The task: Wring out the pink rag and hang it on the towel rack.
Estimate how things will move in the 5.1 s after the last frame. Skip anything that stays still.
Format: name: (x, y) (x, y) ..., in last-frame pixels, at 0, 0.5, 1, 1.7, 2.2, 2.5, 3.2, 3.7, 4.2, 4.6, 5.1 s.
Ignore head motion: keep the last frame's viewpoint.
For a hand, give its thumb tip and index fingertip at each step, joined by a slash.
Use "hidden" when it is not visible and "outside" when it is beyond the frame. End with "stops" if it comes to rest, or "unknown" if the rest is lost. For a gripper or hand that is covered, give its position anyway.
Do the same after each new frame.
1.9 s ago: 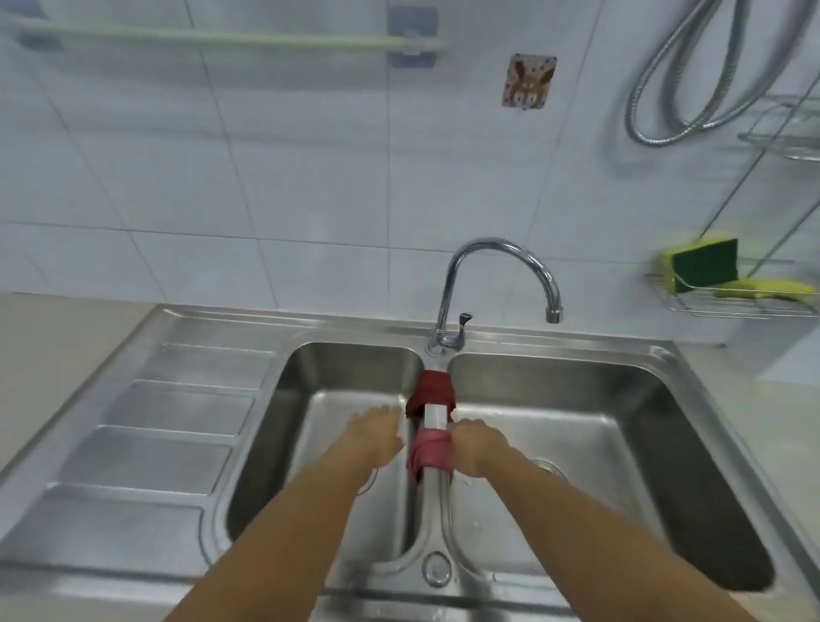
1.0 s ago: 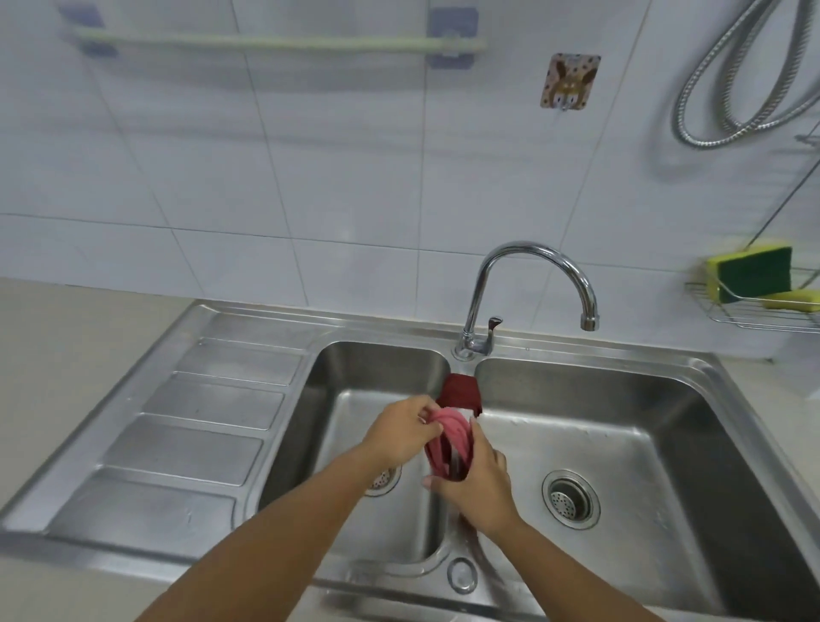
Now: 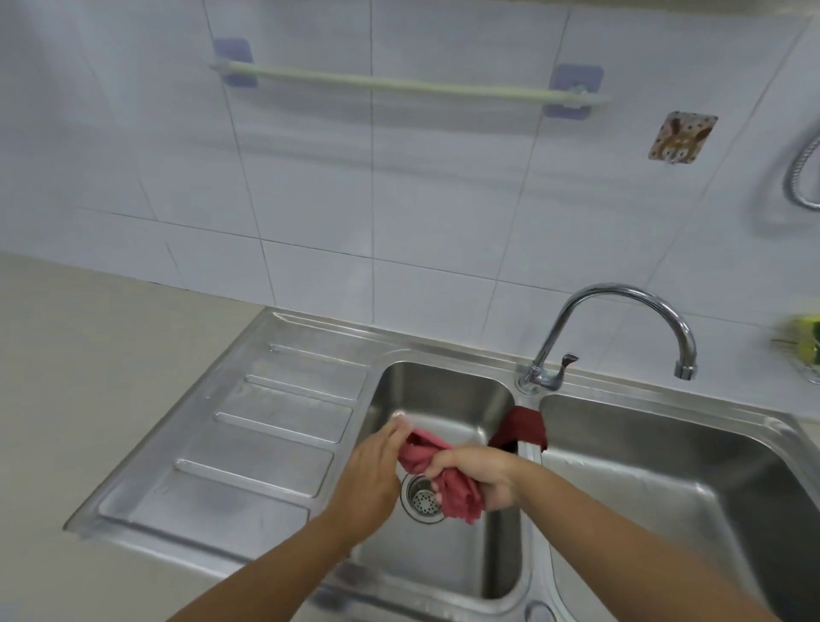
pink rag: (442, 472) (450, 487) (434, 471) (446, 471) (433, 468) (430, 475) (426, 468) (426, 474) (424, 460) (441, 456) (453, 468)
left hand: (393, 471)/(410, 423) (421, 468)/(426, 459) (419, 469)/(413, 460) (420, 467)/(420, 423) (417, 462)/(417, 456) (414, 476)/(405, 470) (420, 466)/(404, 464) (418, 476)/(398, 481) (412, 459)/(397, 454) (439, 472)/(435, 457) (392, 441)/(402, 444)
right hand: (427, 482)/(424, 480) (433, 513)/(443, 506) (440, 488)/(446, 486) (422, 475)/(430, 480) (432, 502)/(447, 493) (435, 495)/(444, 496) (435, 486)/(439, 483) (437, 478)/(451, 484) (421, 481)/(430, 450) (454, 448)/(448, 443) (510, 457)/(496, 451)

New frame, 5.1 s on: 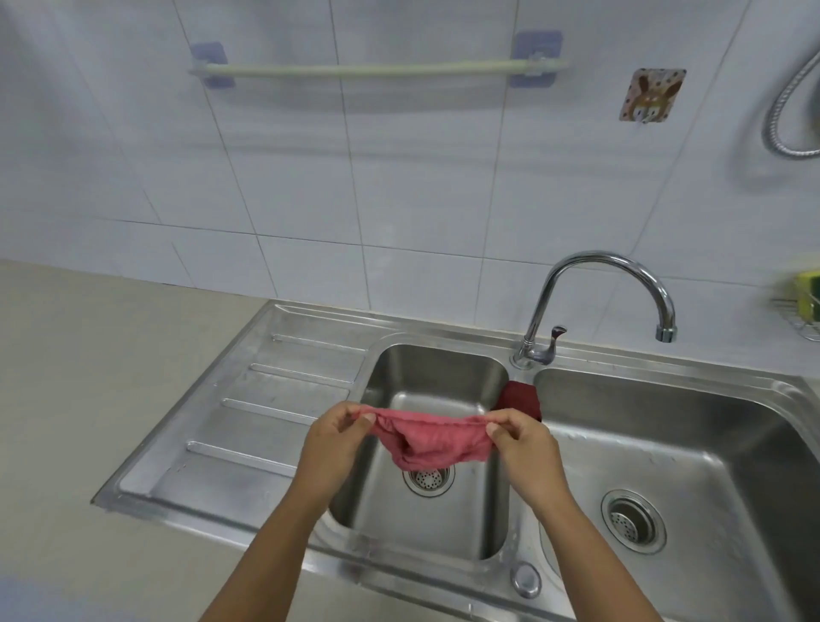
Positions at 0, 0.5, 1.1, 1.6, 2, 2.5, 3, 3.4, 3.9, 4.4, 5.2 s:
pink rag: (430, 437) (460, 441) (449, 441) (438, 423) (437, 430) (263, 143) (284, 370) (124, 70) (304, 365) (279, 288) (275, 164)
left hand: (372, 414)/(381, 416) (442, 374)/(430, 369) (389, 406)/(396, 404) (370, 374)/(360, 401) (344, 394)/(347, 398) (175, 211)/(193, 205) (161, 293)/(181, 293) outside (167, 267)/(190, 269) (158, 246)/(182, 244) (146, 66)/(158, 74)
right hand: (489, 426)/(474, 420) (497, 413)/(488, 436) (503, 392)/(498, 398) (516, 402)/(506, 405) (518, 361)/(511, 360) (393, 183)/(379, 171) (376, 279)/(368, 280) (331, 11)/outside (394, 238)/(380, 236) (391, 238)/(381, 237) (358, 52)/(352, 48)

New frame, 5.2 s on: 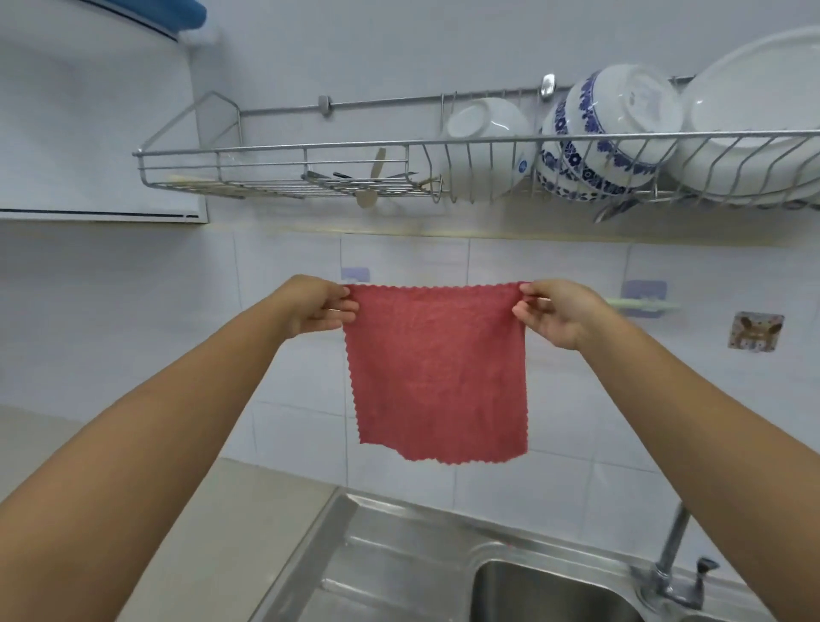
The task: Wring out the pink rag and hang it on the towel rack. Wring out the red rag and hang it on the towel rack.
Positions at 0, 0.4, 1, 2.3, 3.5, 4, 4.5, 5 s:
pink rag: (438, 372) (431, 341) (434, 350) (436, 338) (435, 329) (434, 328) (410, 316) (410, 316)
left hand: (347, 293)/(353, 299) (367, 265)/(373, 253) (404, 277)/(384, 283) (395, 304)/(387, 290) (392, 303)/(374, 274) (395, 304)/(371, 276) (441, 470)/(423, 450) outside
right hand: (521, 292)/(522, 292) (506, 262)/(501, 267) (479, 281)/(492, 295) (482, 285)/(496, 296) (491, 294)/(489, 289) (491, 312)/(489, 292) (551, 498)/(542, 479) outside

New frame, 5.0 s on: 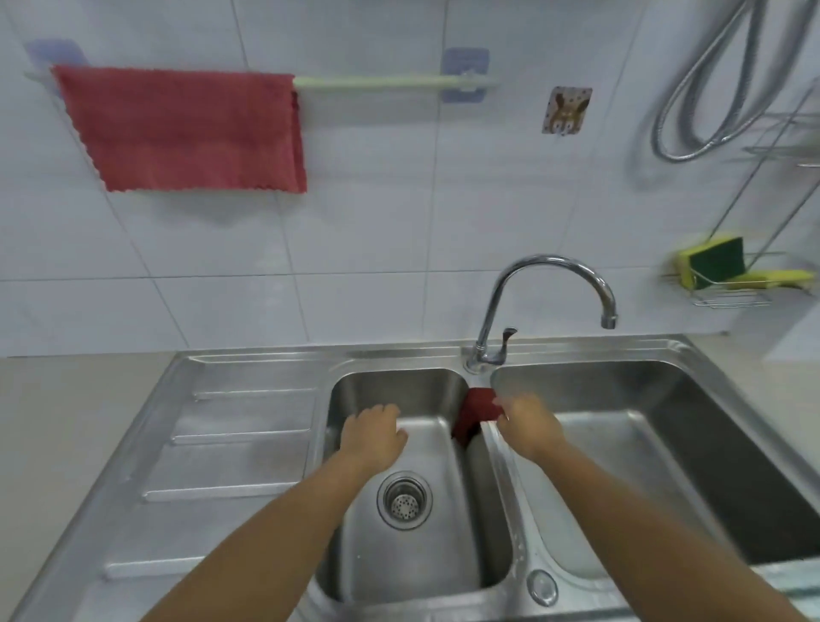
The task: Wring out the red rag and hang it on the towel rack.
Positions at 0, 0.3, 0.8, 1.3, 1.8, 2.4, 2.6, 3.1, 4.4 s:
dark red rag: (478, 409) (478, 409) (483, 414) (487, 434) (421, 457) (415, 512) (429, 511) (401, 503) (399, 487)
left hand: (404, 429)/(394, 414) (467, 433)/(460, 419) (489, 414)/(485, 388) (502, 420)/(499, 419) (409, 430)/(413, 427) (395, 510)/(396, 486) (399, 513)/(398, 501) (396, 509)/(390, 517) (402, 495)/(391, 484)
right hand: (504, 420)/(493, 411) (518, 430)/(512, 413) (515, 430)/(501, 415) (486, 453)/(505, 407) (429, 467)/(426, 454) (397, 551)/(413, 548) (429, 548)/(430, 535) (424, 509)/(433, 514) (432, 506)/(430, 505)

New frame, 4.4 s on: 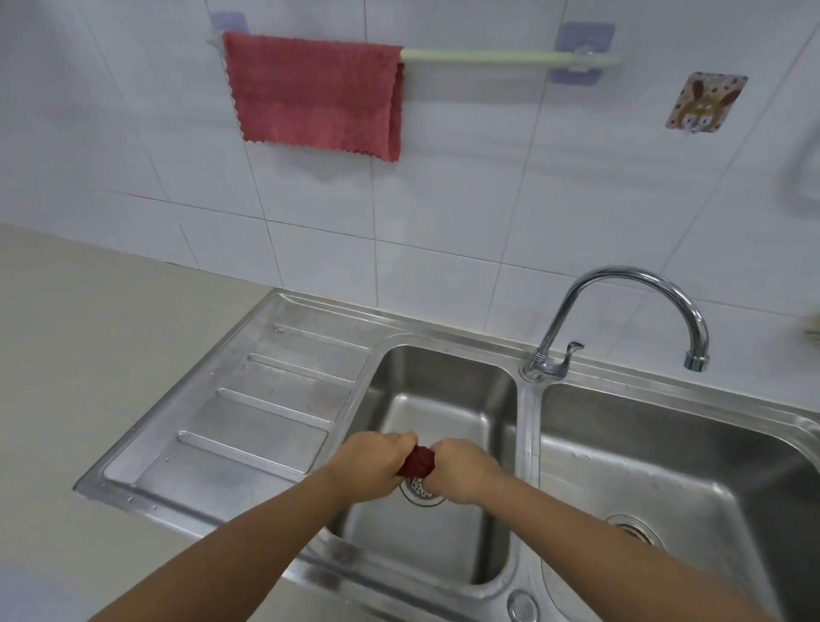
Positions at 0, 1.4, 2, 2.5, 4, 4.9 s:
dark red rag: (418, 462) (419, 439) (405, 434) (414, 430) (400, 387) (356, 388)
left hand: (408, 464)/(402, 450) (426, 460)/(417, 435) (408, 424)/(389, 420) (381, 383)/(391, 381) (326, 328)/(320, 326) (232, 312)/(238, 316)
right hand: (432, 484)/(431, 483) (434, 433)/(438, 423) (444, 398)/(432, 396) (481, 403)/(469, 399) (500, 351)/(494, 363) (431, 286)/(417, 296)

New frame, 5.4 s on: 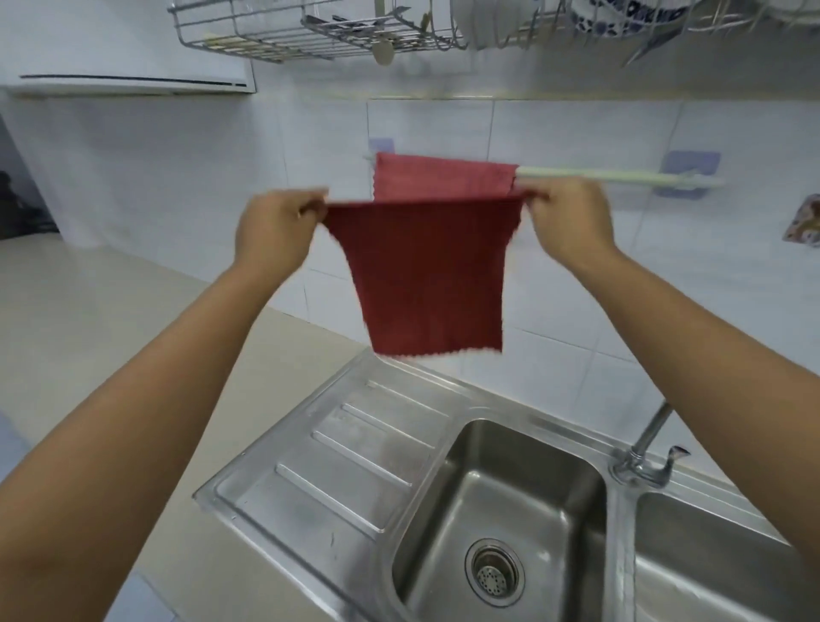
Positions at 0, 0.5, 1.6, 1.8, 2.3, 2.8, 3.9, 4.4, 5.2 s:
dark red rag: (429, 272) (431, 441) (509, 325) (562, 279) (580, 219) (578, 232) (581, 227) (578, 227) (580, 221)
left hand: (314, 203)/(320, 188) (336, 342)/(340, 349) (427, 214)/(428, 217) (476, 177)/(476, 184) (536, 132)/(531, 122) (554, 156)/(533, 159) (565, 175)/(562, 152) (540, 174)/(532, 147) (542, 186)/(534, 156)
right hand: (533, 196)/(514, 182) (518, 344)/(503, 349) (624, 227)/(633, 225) (680, 177)/(687, 173) (672, 163)/(658, 165) (631, 158)/(648, 168) (642, 174)/(649, 190) (642, 174)/(657, 174) (649, 167)/(658, 166)

